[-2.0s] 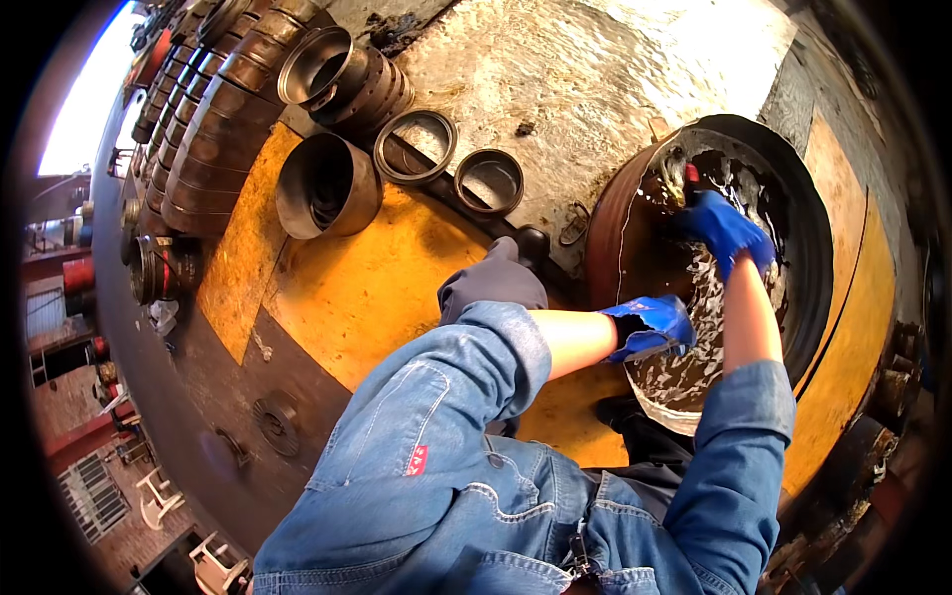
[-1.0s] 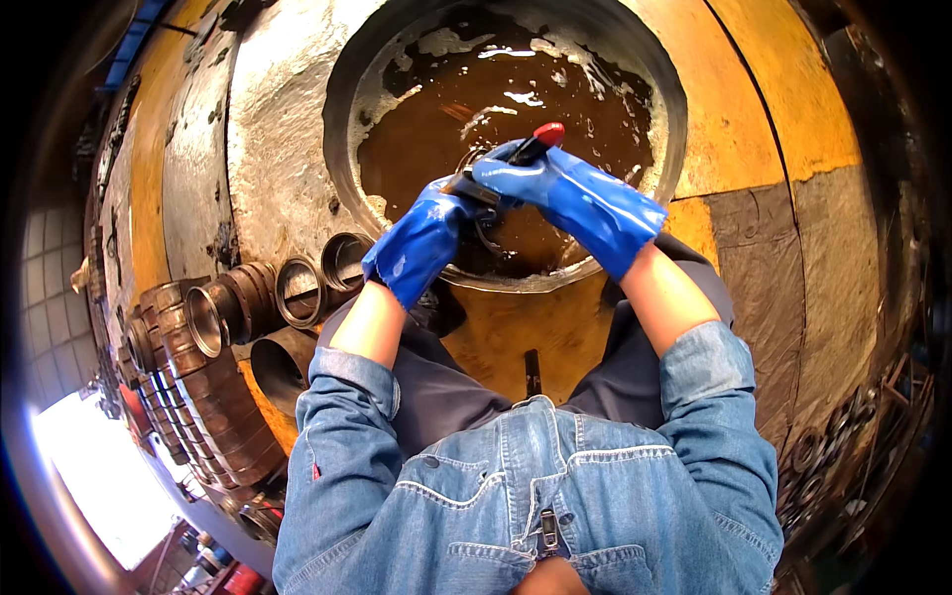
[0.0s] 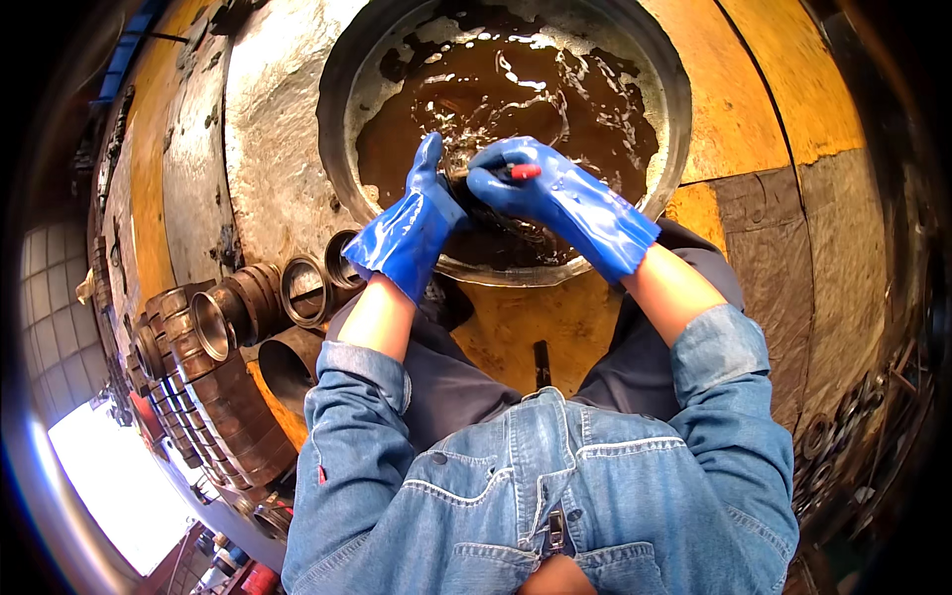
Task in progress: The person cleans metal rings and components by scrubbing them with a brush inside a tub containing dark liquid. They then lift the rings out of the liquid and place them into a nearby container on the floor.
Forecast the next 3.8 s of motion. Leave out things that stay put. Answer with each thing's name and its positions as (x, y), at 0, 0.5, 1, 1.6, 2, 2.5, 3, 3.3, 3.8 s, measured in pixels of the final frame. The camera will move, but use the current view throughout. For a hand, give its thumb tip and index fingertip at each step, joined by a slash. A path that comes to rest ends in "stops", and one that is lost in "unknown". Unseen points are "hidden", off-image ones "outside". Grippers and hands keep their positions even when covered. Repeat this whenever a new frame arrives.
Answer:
black brush with red handle tip: (503, 177) (555, 201) (612, 129) (540, 128) (551, 129) (596, 116) (517, 138) (488, 154) (572, 138)
bunch of thin metal rings: (473, 201) (486, 191) (511, 177) (478, 199) (488, 197) (507, 154) (470, 199) (468, 218) (500, 189)
left hand: (431, 134)/(485, 145) (479, 153)/(494, 157) (514, 174)/(523, 177) (487, 193)/(494, 180) (492, 187)/(496, 177) (512, 179)/(516, 169) (480, 200)/(485, 182) (488, 203)/(493, 177) (517, 181)/(521, 183)
right hand: (480, 179)/(478, 178) (552, 213)/(558, 212) (596, 130)/(600, 133) (511, 132)/(505, 149) (533, 132)/(541, 155) (586, 114)/(591, 123) (510, 135)/(520, 159) (485, 152)/(497, 162) (552, 139)/(567, 153)

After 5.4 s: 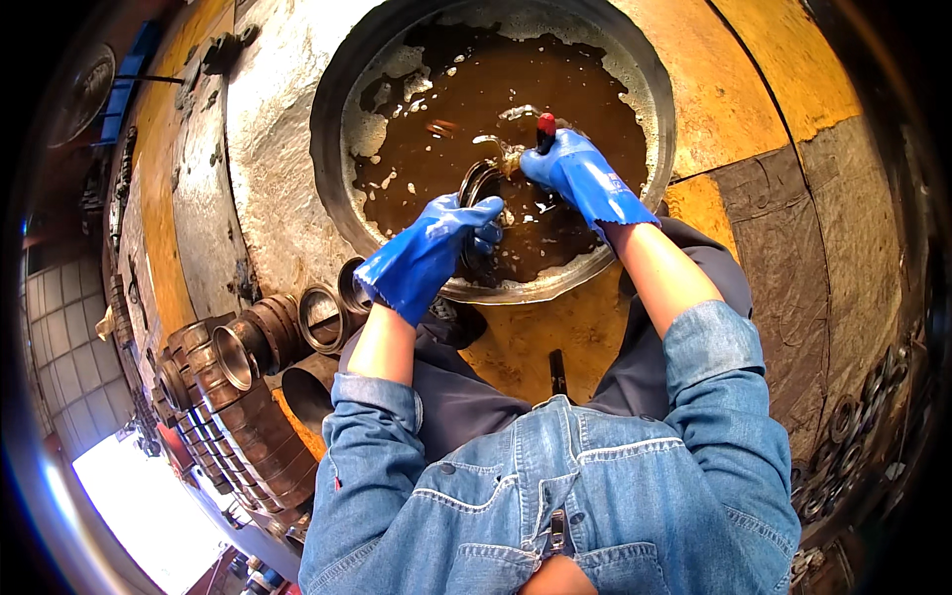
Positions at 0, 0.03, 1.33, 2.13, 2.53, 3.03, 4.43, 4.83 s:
black brush with red handle tip: (535, 146) (537, 144) (511, 141) (542, 125) (522, 136) (530, 144) (506, 142) (556, 129)
left hand: (500, 205)/(502, 207) (501, 203)/(502, 206) (479, 218)/(482, 202) (481, 204)/(485, 198) (480, 220)/(485, 201) (496, 214)/(494, 217) (489, 215)/(491, 209) (507, 196)/(513, 194)
right hand: (526, 150)/(541, 154) (530, 150)/(543, 153) (500, 152)/(516, 158) (518, 126)/(525, 145) (507, 144)/(518, 155) (515, 159)/(528, 159) (489, 160)/(505, 166) (538, 141)/(553, 145)

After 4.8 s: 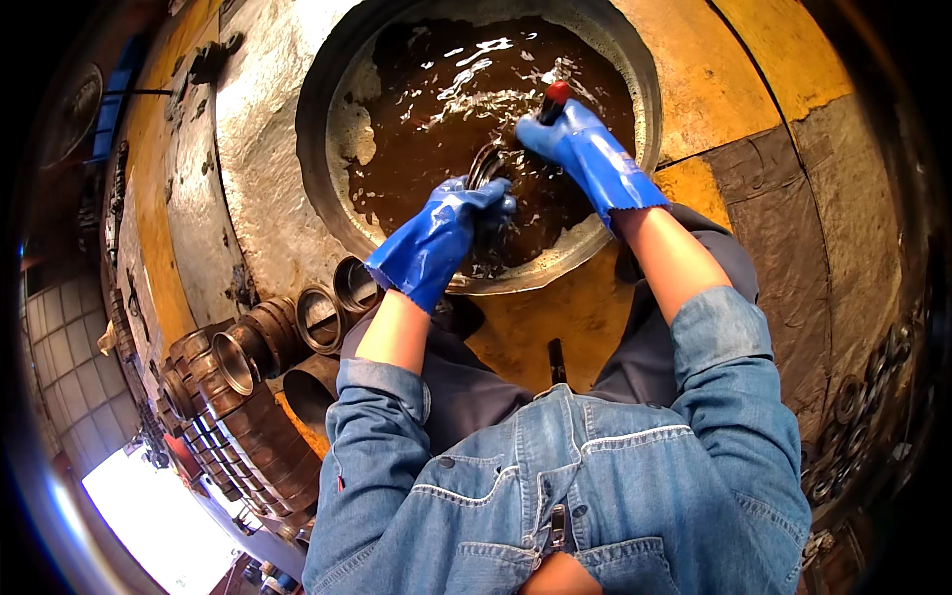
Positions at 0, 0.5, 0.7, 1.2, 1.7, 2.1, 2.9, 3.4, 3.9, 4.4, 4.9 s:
black brush with red handle tip: (544, 116) (515, 127) (494, 141) (496, 135) (573, 98) (480, 144) (519, 129) (570, 102) (510, 129) (521, 127) (561, 103)
bunch of thin metal rings: (485, 193) (464, 214) (466, 218) (470, 216) (479, 157) (457, 218) (471, 205) (484, 161) (467, 202) (471, 204) (477, 168)
left hand: (498, 186)/(504, 183) (475, 203)/(476, 195) (479, 212)/(480, 192) (486, 213)/(485, 205) (506, 187)/(503, 175) (471, 199)/(473, 186) (482, 201)/(487, 200) (485, 184)/(496, 176) (473, 200)/(474, 190) (481, 200)/(485, 199) (495, 187)/(499, 180)
right hand: (526, 129)/(543, 132) (510, 129)/(507, 139) (481, 149)/(495, 155) (484, 149)/(499, 158) (553, 103)/(563, 113) (475, 154)/(486, 165) (504, 140)/(519, 143) (543, 106)/(550, 116) (501, 137)/(506, 147) (503, 139)/(518, 144) (542, 107)/(554, 114)

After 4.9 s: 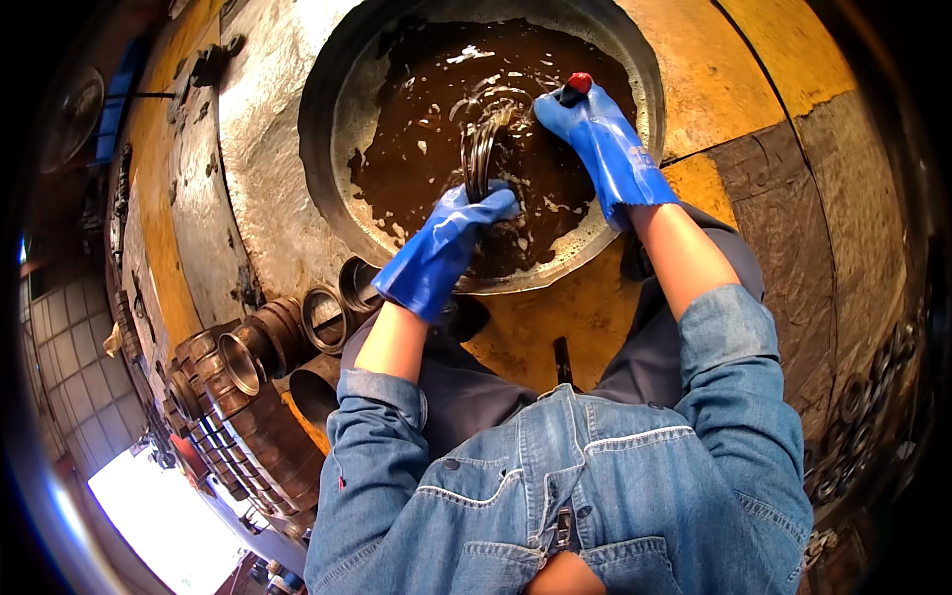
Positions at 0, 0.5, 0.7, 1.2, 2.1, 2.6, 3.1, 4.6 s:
black brush with red handle tip: (564, 101) (501, 126) (489, 130) (538, 121) (511, 127) (519, 130) (513, 90) (538, 109)
bunch of thin metal rings: (480, 168) (471, 206) (466, 218) (480, 207) (460, 204) (479, 201) (415, 146) (492, 191)
left hand: (499, 187)/(503, 180) (477, 205)/(483, 197) (476, 204)/(483, 198) (495, 190)/(502, 193) (467, 200)/(471, 191) (489, 196)/(492, 190) (384, 144)/(386, 139) (505, 192)/(499, 187)
right hand: (545, 106)/(557, 113) (486, 140)/(496, 150) (475, 139)/(482, 155) (519, 132)/(535, 134) (494, 137)/(492, 151) (508, 139)/(524, 142) (498, 102)/(508, 115) (531, 121)/(546, 116)

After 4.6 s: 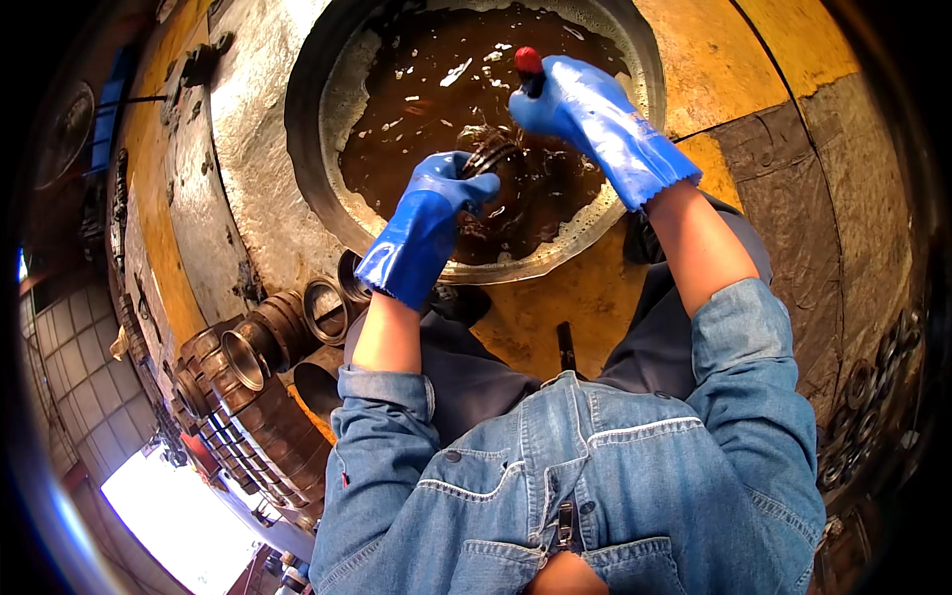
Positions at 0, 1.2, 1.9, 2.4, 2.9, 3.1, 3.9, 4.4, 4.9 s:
black brush with red handle tip: (530, 89) (481, 185) (480, 130) (531, 93) (530, 90) (468, 130) (530, 97) (521, 84) (479, 121)
bunch of thin metal rings: (485, 176) (461, 208) (459, 209) (483, 180) (478, 176) (448, 207) (476, 187) (468, 191) (451, 205)
left hand: (498, 176)/(492, 172) (437, 174)/(455, 170) (462, 191)/(469, 187) (492, 165)/(506, 168) (480, 172)/(483, 165) (456, 198)/(459, 179) (479, 173)/(490, 177) (477, 175)/(479, 171) (474, 191)/(471, 180)
right hand: (522, 102)/(538, 96) (484, 200)/(495, 195) (473, 144)/(487, 155) (516, 98)/(530, 102) (503, 86)/(496, 99) (452, 141)/(469, 150) (502, 113)/(522, 114) (500, 97)/(508, 108) (469, 134)/(465, 143)

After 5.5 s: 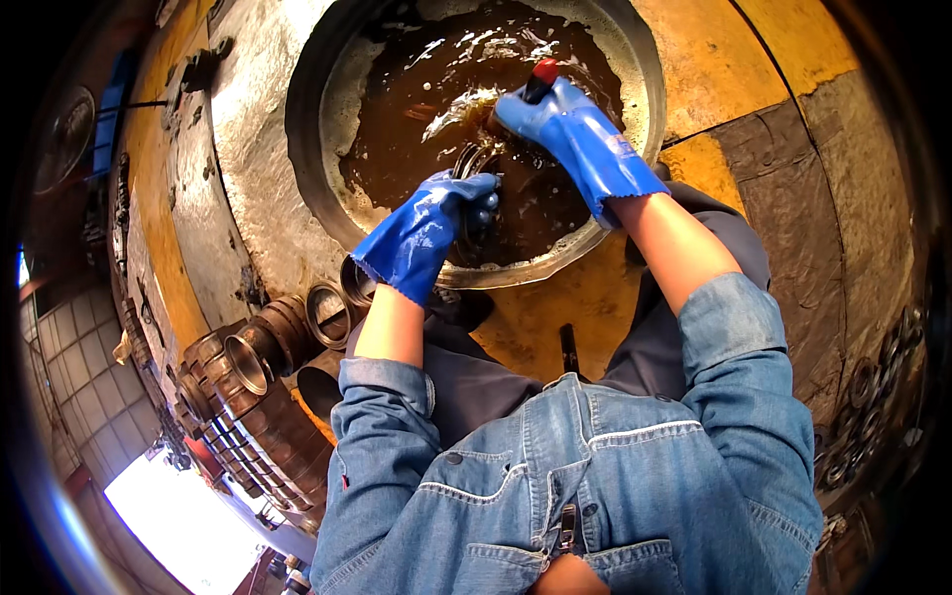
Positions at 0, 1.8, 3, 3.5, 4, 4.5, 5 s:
black brush with red handle tip: (528, 98) (565, 73) (531, 102) (550, 78) (510, 111) (519, 112) (570, 71)
bunch of thin metal rings: (474, 192) (474, 142) (474, 185) (474, 185) (460, 193) (467, 182) (480, 149)
left hand: (492, 173)/(496, 177) (503, 172)/(504, 155) (487, 181)/(498, 190) (477, 163)/(494, 167) (467, 192)/(472, 178) (478, 185)/(482, 184) (504, 174)/(504, 164)
right hand: (516, 109)/(531, 102) (554, 74)/(563, 82) (512, 110)/(531, 114) (532, 75)/(530, 91) (486, 125)/(494, 139) (504, 128)/(521, 130) (555, 68)/(558, 80)

